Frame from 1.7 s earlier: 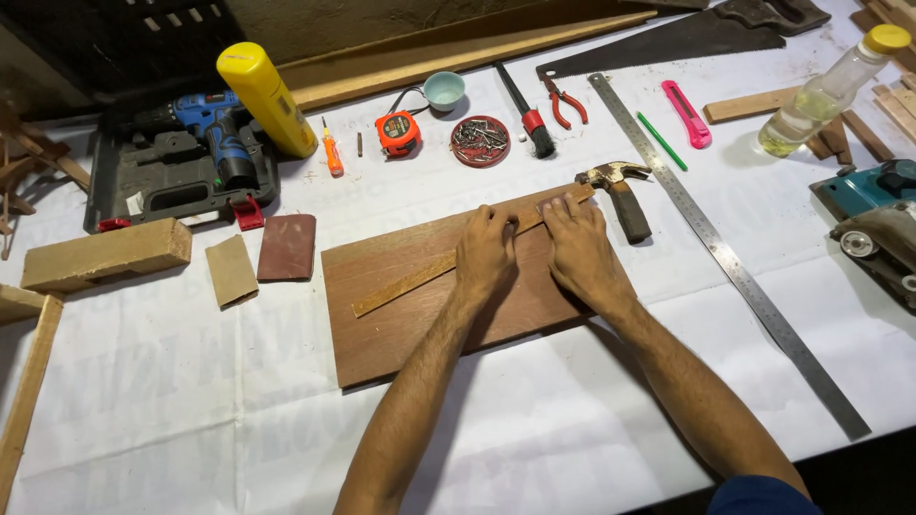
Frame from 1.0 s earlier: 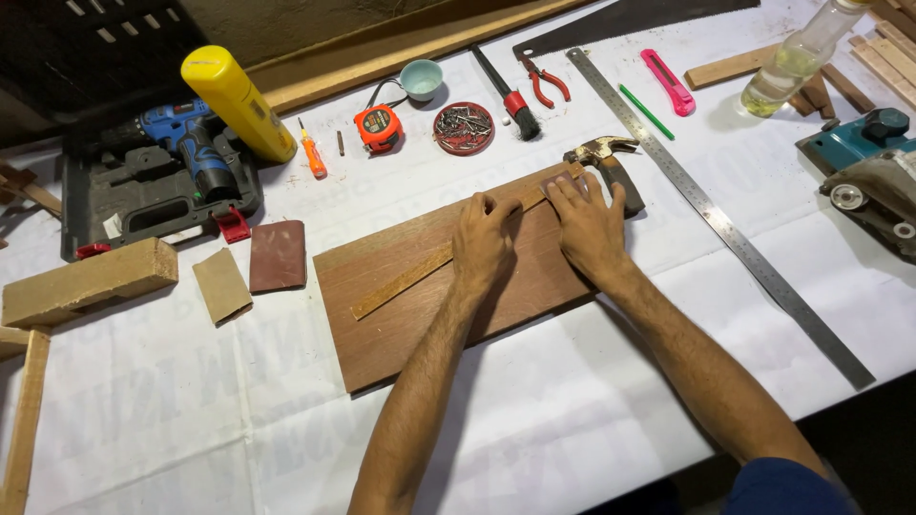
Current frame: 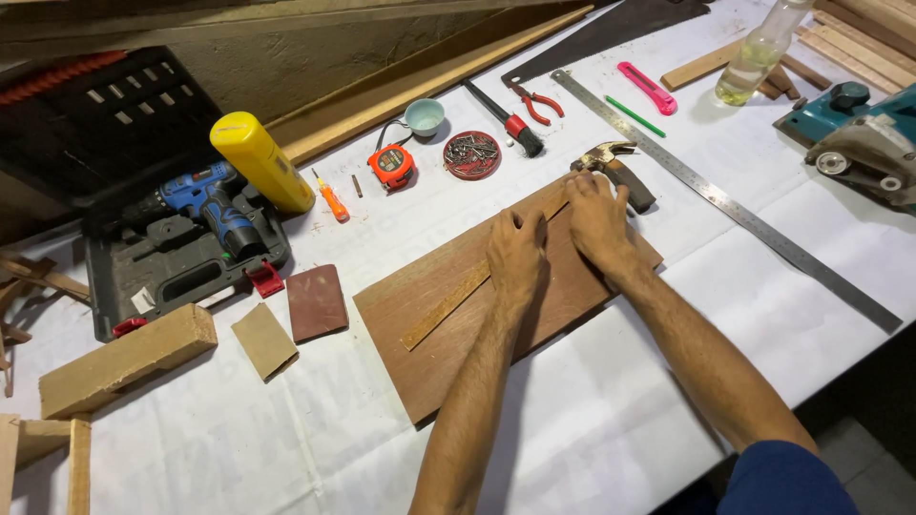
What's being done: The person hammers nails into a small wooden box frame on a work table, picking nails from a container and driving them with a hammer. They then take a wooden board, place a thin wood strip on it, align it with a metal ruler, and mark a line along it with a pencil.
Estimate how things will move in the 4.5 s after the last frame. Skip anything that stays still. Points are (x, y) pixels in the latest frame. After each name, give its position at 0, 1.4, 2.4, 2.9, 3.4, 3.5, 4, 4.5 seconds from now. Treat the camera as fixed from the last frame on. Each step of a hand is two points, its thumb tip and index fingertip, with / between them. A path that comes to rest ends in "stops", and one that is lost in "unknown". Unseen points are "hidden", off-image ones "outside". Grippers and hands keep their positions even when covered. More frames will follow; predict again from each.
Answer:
small folded dark red sandpaper: hidden (584, 164) (547, 208) (581, 166) (558, 188) (578, 168) (540, 211) (571, 179)
left hand: (545, 222)/(542, 216) (536, 221)/(535, 211) (529, 229)/(528, 206) (524, 229)/(526, 209) stops
right hand: (584, 210)/(570, 181) (604, 190)/(574, 171) (565, 234)/(539, 209) (599, 193)/(569, 174) (581, 210)/(548, 197) (602, 191)/(567, 175) (557, 243)/(530, 224) (597, 202)/(558, 195)

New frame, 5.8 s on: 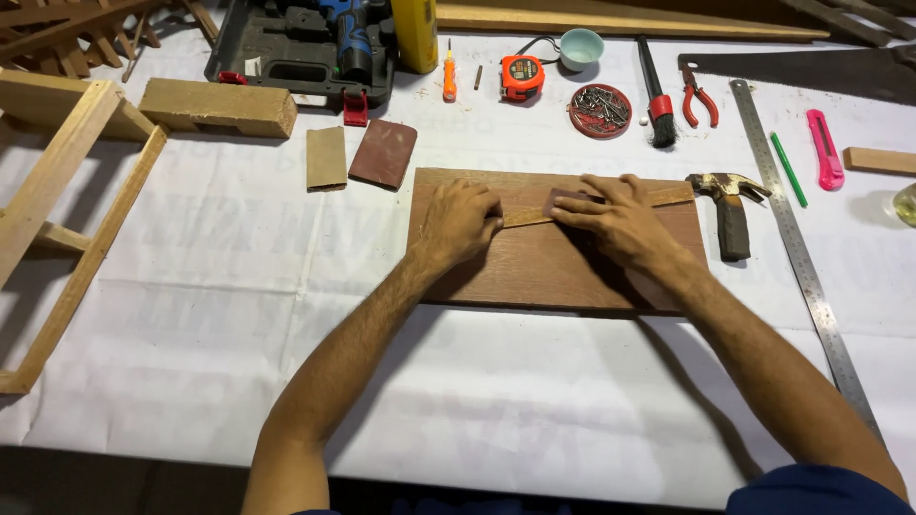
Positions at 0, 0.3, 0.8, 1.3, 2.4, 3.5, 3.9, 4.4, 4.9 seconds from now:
thin light wood strip: (558, 212) (564, 211) (563, 211) (566, 216) (553, 218) (536, 203) (542, 205) (527, 210) (557, 231)
small folded dark red sandpaper: (568, 203) (611, 198) (525, 205) (623, 199) (579, 211) (497, 199) (536, 198) (455, 208) (490, 216)
left hand: (502, 223)/(493, 221) (502, 221)/(514, 214) (508, 225)/(501, 215) (521, 239)/(521, 240) (547, 223)/(541, 203) (435, 226)/(433, 214) (440, 228)/(438, 217) (420, 234)/(388, 203) (417, 224)/(395, 217)
right hand: (601, 220)/(553, 211) (640, 218)/(595, 207) (541, 226)/(508, 221) (648, 221)/(610, 208) (602, 242)/(565, 214) (531, 221)/(483, 207) (569, 220)/(522, 211) (487, 227)/(440, 219) (522, 245)/(475, 223)

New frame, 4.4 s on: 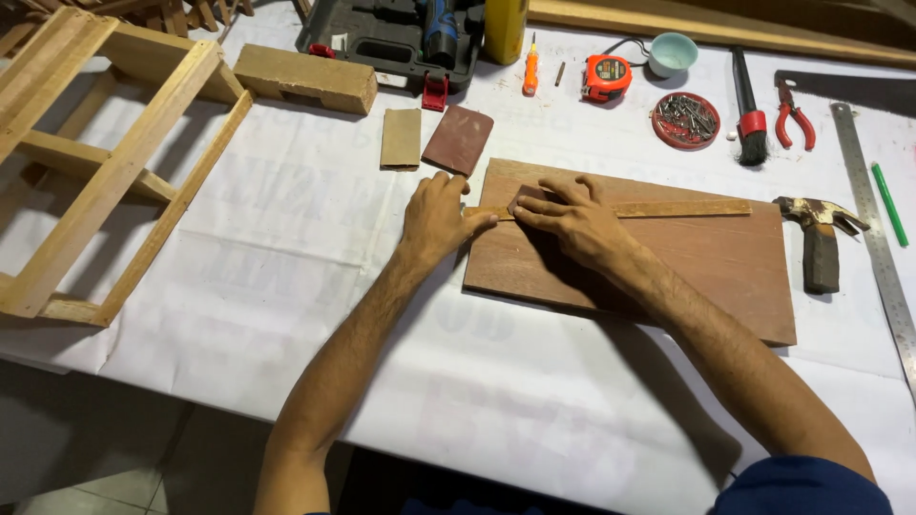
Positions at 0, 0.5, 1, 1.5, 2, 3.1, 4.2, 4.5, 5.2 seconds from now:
thin light wood strip: (608, 212) (634, 238) (638, 236) (630, 236) (634, 238) (642, 224) stops
small folded dark red sandpaper: (531, 202) (566, 213) (520, 191) (540, 213) (510, 203) (567, 189) (547, 176) (515, 160) (523, 162)
left hand: (495, 223)/(466, 189) (490, 213)/(469, 204) (496, 210)/(477, 204) (490, 209)/(488, 202) (489, 211)/(493, 205) (519, 184)/(506, 181) (522, 190)/(502, 162) stops
right hand: (559, 225)/(515, 210) (594, 247)/(550, 219) (546, 212)/(502, 197) (561, 234)/(543, 212) (540, 227)/(501, 210) (573, 193)/(577, 182) (544, 191)/(560, 177) (510, 175)/(527, 163) (506, 175)/(514, 169)

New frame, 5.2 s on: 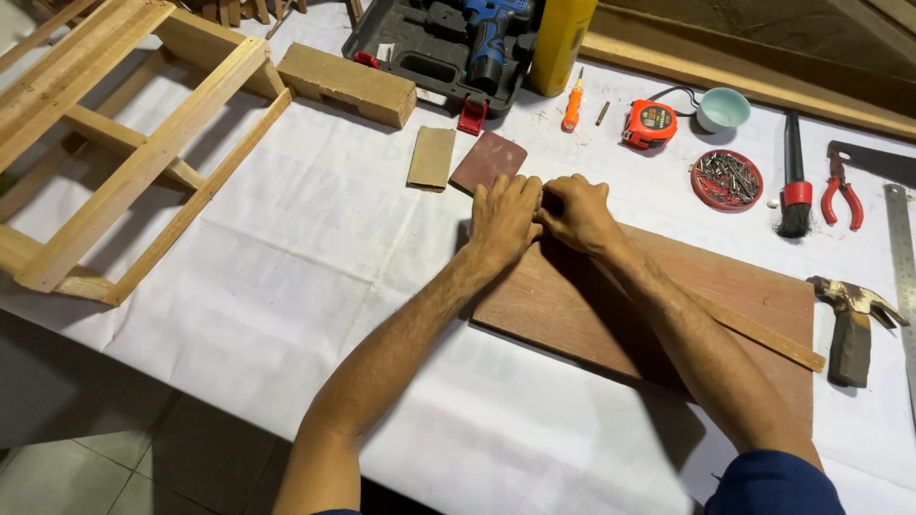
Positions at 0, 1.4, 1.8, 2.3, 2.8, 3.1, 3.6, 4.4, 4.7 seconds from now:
thin light wood strip: (668, 285) (651, 293) (651, 300) (654, 299) (655, 296) (652, 295) (650, 292) (639, 300) (633, 310)
small folded dark red sandpaper: (551, 203) (808, 314) (803, 303) (771, 265) (786, 261) (787, 249) (787, 255) (766, 283) (760, 288)
left hand: (544, 232)/(534, 197) (658, 295)/(653, 280) (696, 297)/(692, 277) (716, 296)/(711, 285) (716, 295)/(712, 283) (712, 292)/(709, 282) (709, 288)/(701, 281) (711, 297)/(706, 282) (708, 291)/(696, 287)
right hand: (532, 214)/(541, 209) (794, 325)/(814, 312) (791, 311)/(802, 302) (760, 267)/(777, 274) (773, 265)/(787, 273) (778, 250)/(792, 259) (776, 255)/(790, 262) (753, 280)/(762, 293) (748, 284)/(757, 299)

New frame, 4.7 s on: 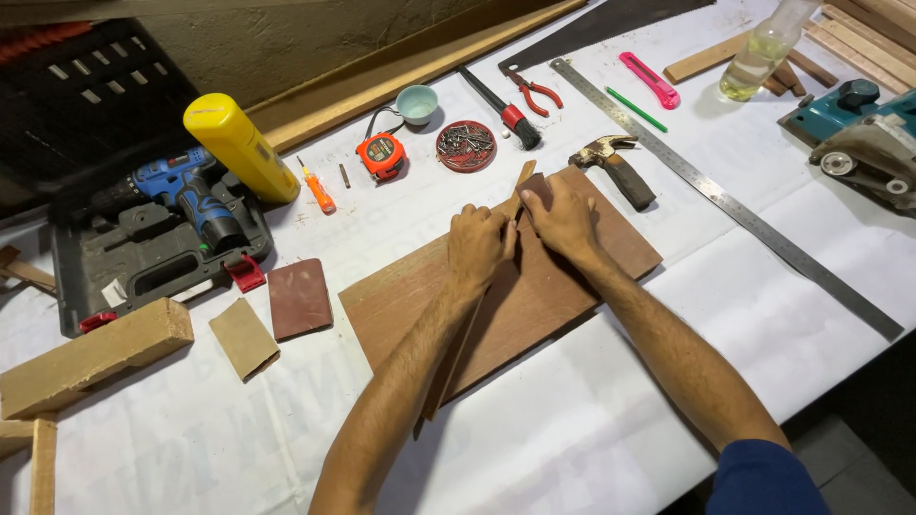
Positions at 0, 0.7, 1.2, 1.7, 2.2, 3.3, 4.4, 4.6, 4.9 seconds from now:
thin light wood strip: (485, 279) (495, 277) (507, 287) (501, 283) (481, 281) (436, 346) (178, 448) outside outside
small folded dark red sandpaper: (534, 190) (521, 148) (530, 191) (516, 155) (547, 185) hidden (567, 233) stops
left hand: (511, 222)/(503, 226) (507, 217)/(503, 217) (507, 223)/(499, 216) (512, 226)/(495, 225) (506, 224)/(492, 219) (527, 290)/(517, 277) (284, 381)/(278, 369) (253, 416)/(244, 408) (177, 484)/(159, 481)
right hand: (525, 195)/(540, 197) (510, 154)/(524, 151) (518, 198)/(536, 203) (509, 162)/(524, 161) (543, 201)/(558, 182) (572, 257)/(573, 245) (351, 357)/(326, 347) (309, 364)/(288, 359) (197, 417)/(178, 417)

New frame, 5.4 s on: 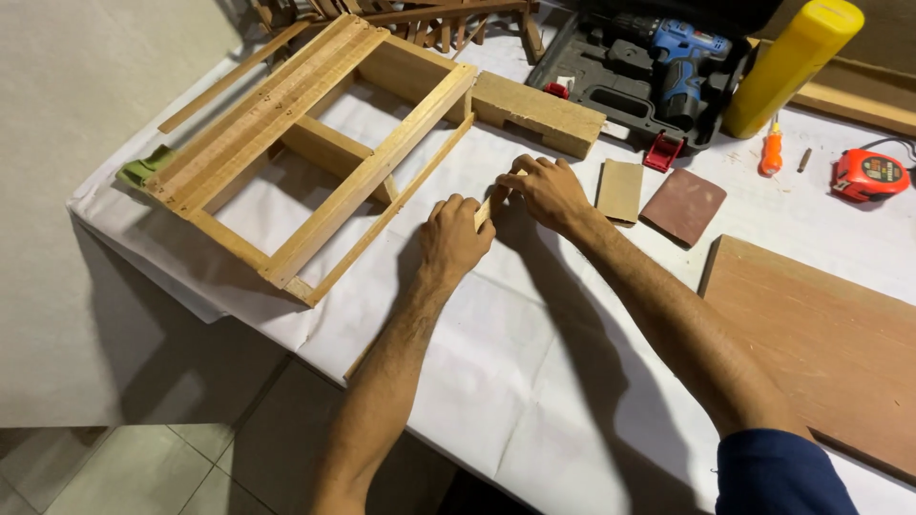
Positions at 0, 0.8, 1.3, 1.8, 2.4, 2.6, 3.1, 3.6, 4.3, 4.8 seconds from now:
thin light wood strip: (429, 279) (439, 262) (442, 272) (442, 272) (442, 272) (442, 272) (442, 272) hidden hidden hidden
left hand: (488, 223)/(477, 209) (488, 218)/(473, 204) (575, 230)/(567, 216) (786, 297)/(776, 276) outside outside outside outside outside unknown
right hand: (515, 190)/(500, 182) (517, 187)/(500, 176) (619, 218)/(605, 194) (821, 307)/(813, 269) outside outside outside outside outside unknown

